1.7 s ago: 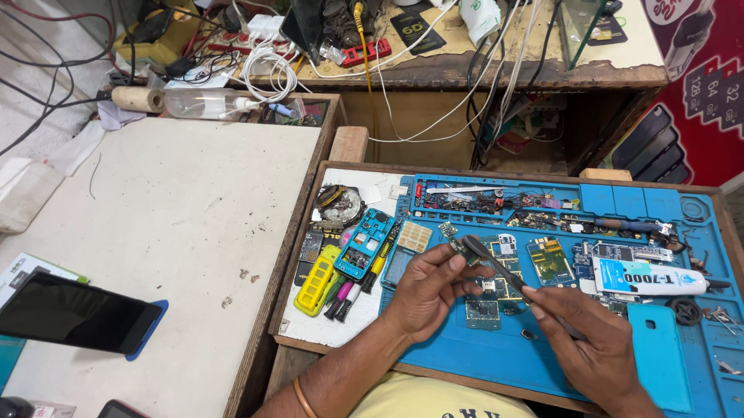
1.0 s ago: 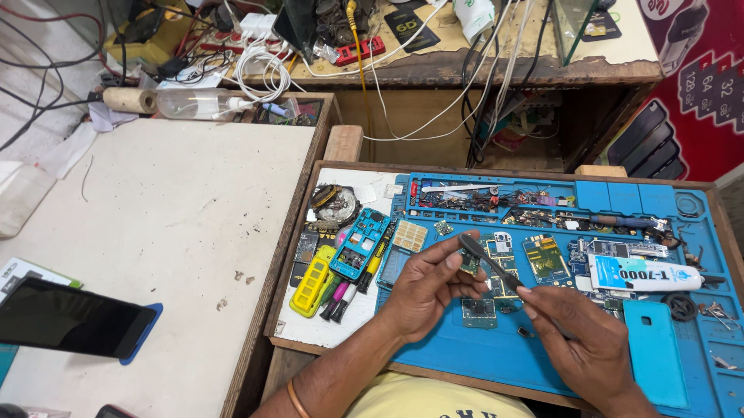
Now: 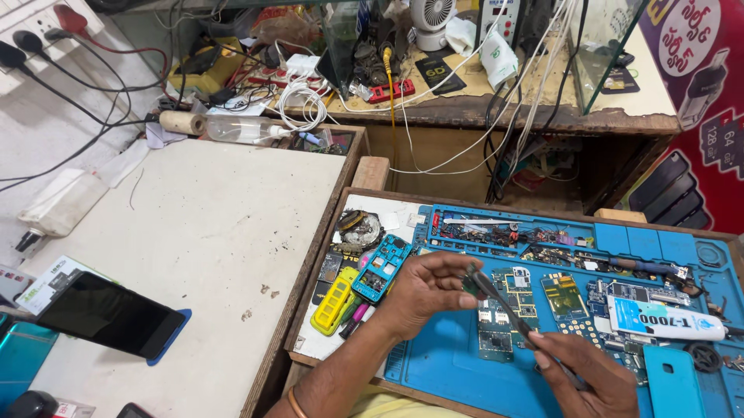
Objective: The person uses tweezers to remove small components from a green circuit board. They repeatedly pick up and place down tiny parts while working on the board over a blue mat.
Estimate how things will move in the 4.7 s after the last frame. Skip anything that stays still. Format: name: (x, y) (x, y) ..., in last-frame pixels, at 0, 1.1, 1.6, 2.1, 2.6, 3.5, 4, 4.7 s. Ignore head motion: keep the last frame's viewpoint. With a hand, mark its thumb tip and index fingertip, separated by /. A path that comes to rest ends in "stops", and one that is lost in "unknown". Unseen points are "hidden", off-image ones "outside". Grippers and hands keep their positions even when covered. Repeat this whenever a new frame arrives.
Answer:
dark grey toothbrush: (527, 331) (523, 333) (523, 333) (521, 330) (529, 329) (523, 335) (516, 338) (540, 321)
small green circuit board: (473, 284) (471, 284) (470, 280) (466, 271) (477, 286) (461, 265) (462, 278) (503, 325)
left hand: (472, 303)/(475, 266) (473, 304)/(466, 259) (471, 300)/(467, 255) (468, 295)/(463, 251) (478, 309)/(478, 263) (466, 287)/(455, 241) (468, 298)/(463, 251) (504, 349)/(504, 298)

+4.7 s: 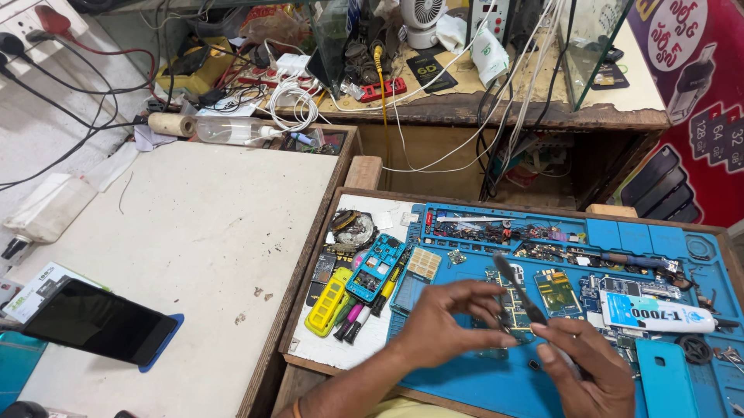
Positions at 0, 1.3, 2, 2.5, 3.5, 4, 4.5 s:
dark grey toothbrush: (538, 318) (541, 305) (541, 300) (542, 299) (544, 302) (546, 298) (540, 298)
small green circuit board: (502, 322) (523, 323) (520, 321) (520, 319) (520, 320) (524, 323) (522, 328)
left hand: (504, 346)/(503, 295) (516, 347)/(508, 309) (511, 340)/(500, 307) (510, 339)/(501, 304) (509, 340)/(502, 307) (507, 335)/(506, 317) (508, 339)/(508, 322)
right hand: (541, 349)/(541, 327) (550, 337)/(540, 325) (541, 336)/(534, 317) (539, 340)/(538, 315) (536, 341)/(541, 317) (547, 334)/(545, 315) (541, 341)/(539, 317)

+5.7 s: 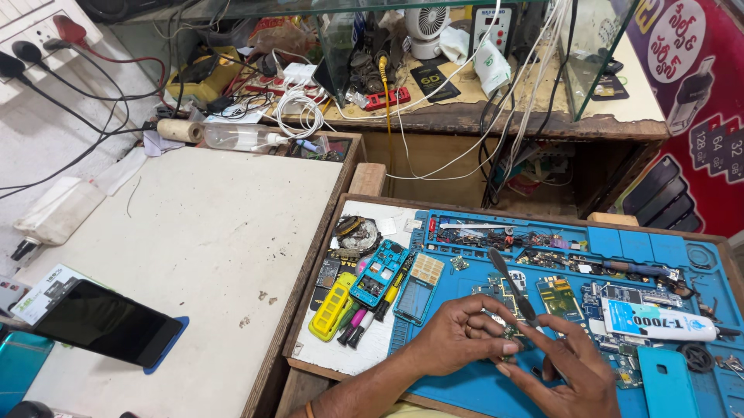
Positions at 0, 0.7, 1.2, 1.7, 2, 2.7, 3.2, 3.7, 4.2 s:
dark grey toothbrush: (529, 313) (526, 316) (549, 299) (546, 299) (545, 300) (546, 300) (541, 304) (537, 312) (543, 309)
small green circuit board: (508, 344) (514, 343) (524, 340) (524, 337) (523, 341) (525, 340) (520, 330) stops
left hand: (508, 346)/(513, 321) (505, 352)/(508, 316) (508, 339)/(510, 341) (505, 335)/(505, 333) (507, 337)/(506, 336) (510, 342)/(508, 339) (501, 324)/(499, 323) (499, 320)/(502, 315) (504, 340)/(511, 313)
right hand: (503, 369)/(524, 327) (500, 373)/(518, 326) (515, 359)/(539, 312) (517, 355)/(538, 314) (515, 360)/(537, 316) (515, 359)/(537, 315) (520, 350)/(534, 320) (531, 347)/(534, 329) (538, 344)/(543, 326)

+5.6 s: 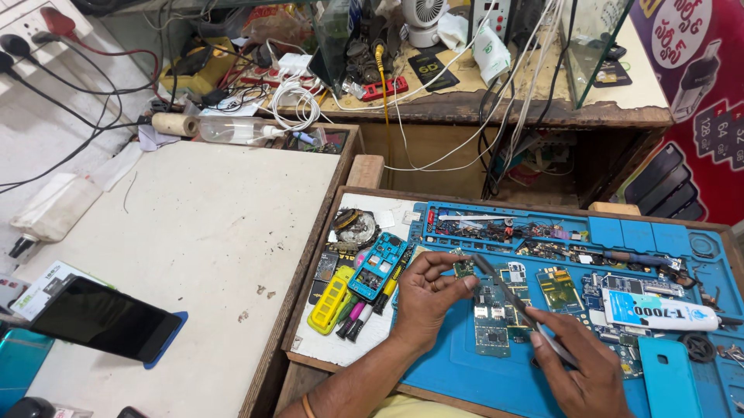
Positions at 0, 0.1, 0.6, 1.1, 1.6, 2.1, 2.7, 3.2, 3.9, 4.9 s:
small green circuit board: (463, 267) (461, 268) (469, 269) (468, 283) (492, 296) (464, 270) (465, 276) (470, 280) (475, 290) (480, 296)
left hand: (469, 282)/(458, 261) (469, 280)/(458, 259) (459, 271)/(466, 256) (469, 298)/(474, 263) (495, 320)/(480, 281) (467, 287)/(454, 249) (479, 296)/(462, 260) (480, 299)/(468, 256) (483, 309)/(477, 266) (486, 316)/(478, 276)

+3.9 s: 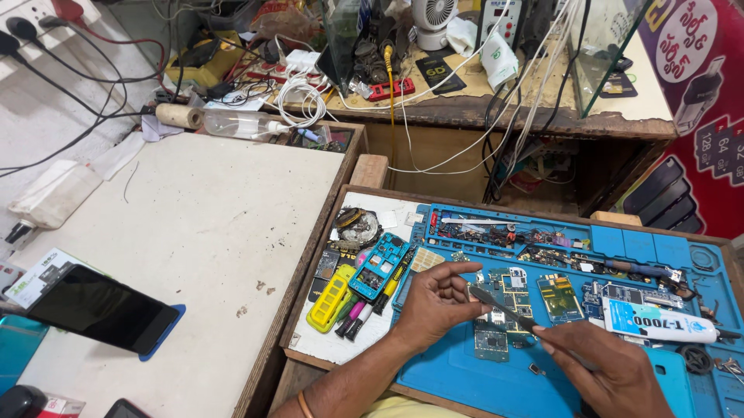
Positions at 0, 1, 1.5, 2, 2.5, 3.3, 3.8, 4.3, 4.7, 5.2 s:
dark grey toothbrush: (531, 326) (529, 318) (530, 320) (542, 302) (523, 320) (559, 299) (588, 290) (577, 292) stops
small green circuit board: (479, 291) (485, 298) (477, 290) (492, 304) (508, 319) (530, 332) (564, 328) (553, 325) (551, 322) (548, 335)
left hand: (487, 311)/(482, 267) (490, 318)/(483, 278) (481, 301)/(484, 272) (466, 271)/(473, 257) (527, 354)/(490, 263) (515, 324)/(525, 323) (541, 318)/(550, 318) (534, 316)/(540, 318) (528, 313)/(537, 315) (529, 341)/(541, 327)
right hand: (546, 350)/(538, 328) (544, 340)/(538, 323) (543, 341)/(537, 322) (550, 334)/(538, 308) (509, 363)/(509, 331) (552, 332)/(544, 329) (583, 328)/(575, 318) (574, 331)/(566, 320) (574, 330)/(567, 318) (573, 333)/(567, 327)

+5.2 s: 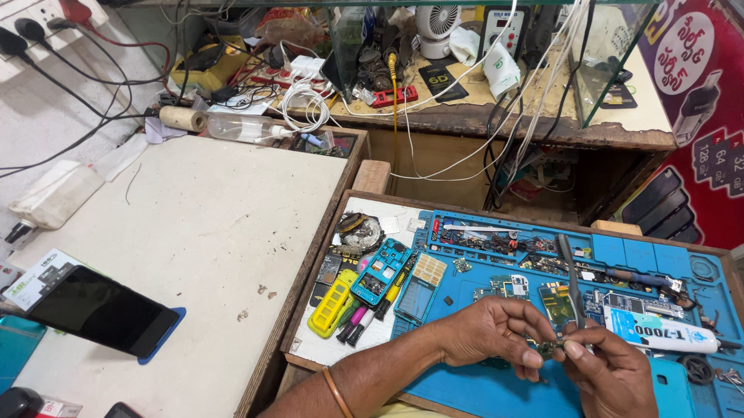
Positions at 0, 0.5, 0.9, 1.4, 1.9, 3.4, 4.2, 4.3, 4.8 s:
dark grey toothbrush: (577, 302) (570, 312) (554, 322) (544, 323) (544, 323) (543, 319) (543, 321) (537, 325) (546, 326)
small green circuit board: (550, 347) (513, 279) (508, 273) (505, 272) (508, 268) (514, 288) (509, 268) (503, 262) (493, 278)
left hand: (532, 353)/(544, 339) (507, 291)/(521, 255) (498, 284)/(519, 254) (503, 288)/(511, 250) (504, 287)/(508, 250) (498, 272)/(534, 287) (509, 287)/(514, 250) (502, 283)/(508, 244) (473, 270)/(513, 278)
right hand: (574, 346)/(568, 340) (571, 341)/(577, 304) (565, 348)/(560, 318) (545, 354)/(553, 318) (551, 348)/(553, 319) (550, 346)/(554, 315) (550, 347)/(554, 316) (544, 354)/(548, 321) (552, 350)/(555, 319)

